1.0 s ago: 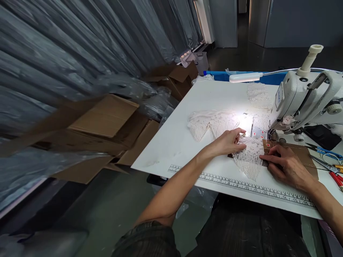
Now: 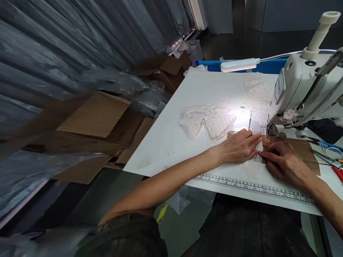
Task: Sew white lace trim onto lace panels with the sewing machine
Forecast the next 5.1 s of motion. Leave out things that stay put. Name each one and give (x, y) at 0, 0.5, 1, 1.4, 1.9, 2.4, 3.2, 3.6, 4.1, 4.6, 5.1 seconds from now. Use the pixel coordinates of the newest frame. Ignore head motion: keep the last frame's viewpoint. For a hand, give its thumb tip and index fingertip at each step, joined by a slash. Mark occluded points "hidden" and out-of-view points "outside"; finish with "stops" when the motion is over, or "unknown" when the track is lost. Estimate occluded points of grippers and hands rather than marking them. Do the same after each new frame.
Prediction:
white lace panel: (252, 159) (258, 153) (258, 152) (258, 151) (260, 151) (261, 148) (262, 141) (257, 138) (262, 136) stops
left hand: (258, 150)/(259, 141) (262, 143)/(265, 133) (261, 141)/(266, 133) (262, 141)/(266, 133) (263, 142)/(261, 144) (263, 144)/(263, 139) (263, 132)/(265, 126) (258, 119)/(259, 117) (264, 144)/(259, 145) (266, 134)/(266, 134) (262, 144)/(263, 146)
right hand: (267, 158)/(257, 153) (271, 152)/(262, 146) (271, 151)/(261, 145) (272, 150)/(262, 145) (274, 149)/(264, 145) (272, 147)/(265, 139) (273, 146)/(266, 139) (279, 144)/(272, 134) (280, 144)/(273, 135) (272, 142)/(269, 138) (273, 154)/(263, 151)

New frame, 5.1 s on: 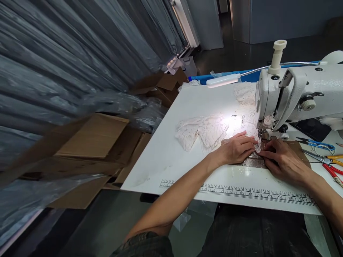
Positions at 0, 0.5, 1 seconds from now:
right hand: (265, 157)/(256, 155) (266, 160)/(254, 158) (267, 151)/(258, 143)

